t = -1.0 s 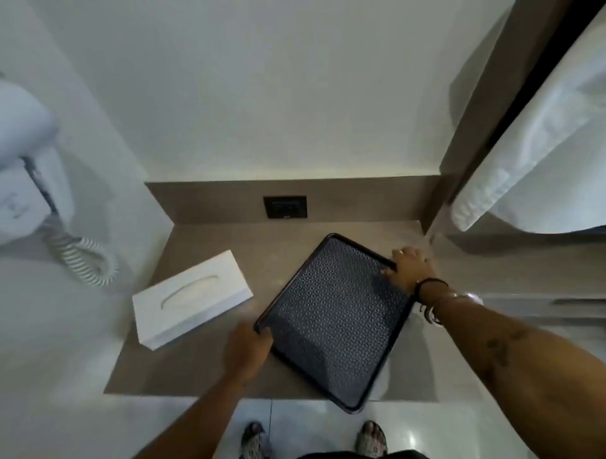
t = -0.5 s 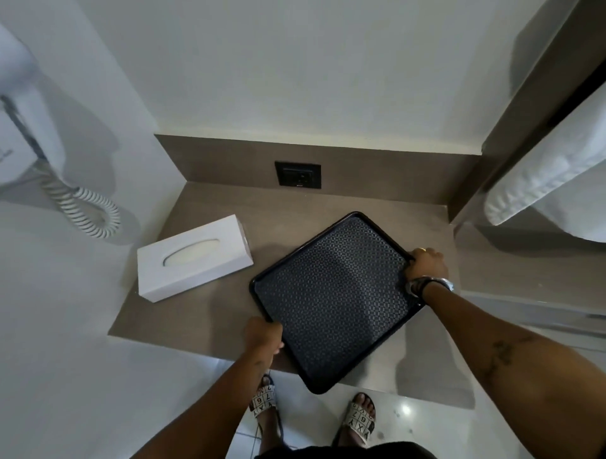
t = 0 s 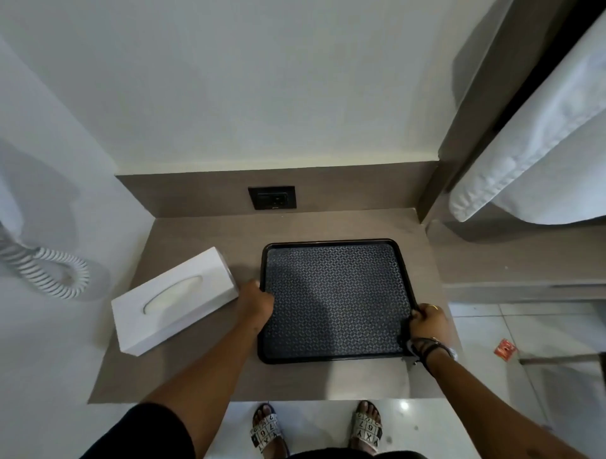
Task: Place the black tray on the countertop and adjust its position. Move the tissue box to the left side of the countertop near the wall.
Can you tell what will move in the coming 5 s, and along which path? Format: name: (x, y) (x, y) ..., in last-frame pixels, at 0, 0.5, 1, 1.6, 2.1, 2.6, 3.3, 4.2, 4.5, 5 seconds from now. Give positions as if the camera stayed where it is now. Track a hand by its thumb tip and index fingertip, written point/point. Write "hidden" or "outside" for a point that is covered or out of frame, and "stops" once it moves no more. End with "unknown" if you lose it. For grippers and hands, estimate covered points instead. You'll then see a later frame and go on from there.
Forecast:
black textured tray: (336, 299) (331, 301) (334, 299) (332, 273) (330, 256) stops
white tissue box: (174, 299) (174, 299) (174, 299) (174, 299) (174, 299) (174, 299) (177, 293) (174, 285) (164, 277) (151, 275)
left hand: (264, 296)/(265, 297) (267, 294)/(262, 292) (332, 399)/(317, 352) (327, 362)/(307, 320) (320, 332)/(303, 300) (313, 324)/(301, 286) (212, 316)/(186, 266) (190, 307)/(156, 263) (190, 283)/(136, 266) (183, 301)/(146, 273)
right hand: (417, 316)/(413, 317) (411, 313)/(416, 313) (350, 385)/(359, 347) (338, 354)/(353, 323) (336, 324)/(350, 298) (336, 320)/(351, 292) (253, 376)/(255, 332) (229, 373)/(238, 329) (230, 371)/(238, 327) (233, 369)/(240, 328)

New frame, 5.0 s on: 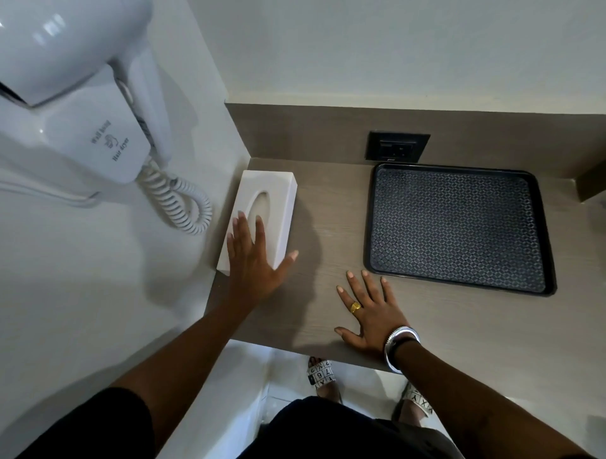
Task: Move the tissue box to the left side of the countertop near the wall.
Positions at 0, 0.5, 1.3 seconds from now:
white tissue box: (259, 221) (256, 209) (255, 190)
left hand: (295, 253)/(257, 218) (290, 254)/(257, 220) (282, 222)/(244, 195)

